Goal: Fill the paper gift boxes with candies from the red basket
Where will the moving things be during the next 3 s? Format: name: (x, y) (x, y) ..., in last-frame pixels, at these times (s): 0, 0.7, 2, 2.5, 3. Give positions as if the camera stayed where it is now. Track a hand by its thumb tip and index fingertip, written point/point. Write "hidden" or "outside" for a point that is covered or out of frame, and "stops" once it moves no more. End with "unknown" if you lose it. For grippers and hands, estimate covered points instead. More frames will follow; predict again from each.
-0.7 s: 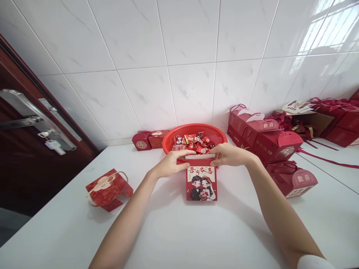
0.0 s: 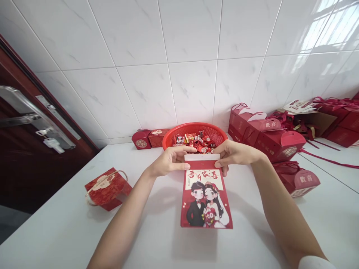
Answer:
red gift box with cartoon wedding couple: (206, 194) (202, 184) hidden (302, 154) (322, 155)
left hand: (193, 169)/(199, 155) (191, 164)/(192, 166) (194, 156)/(191, 153) (193, 157)/(192, 155) (194, 160)/(194, 158)
right hand: (211, 169)/(210, 168) (205, 161)/(214, 166) unknown

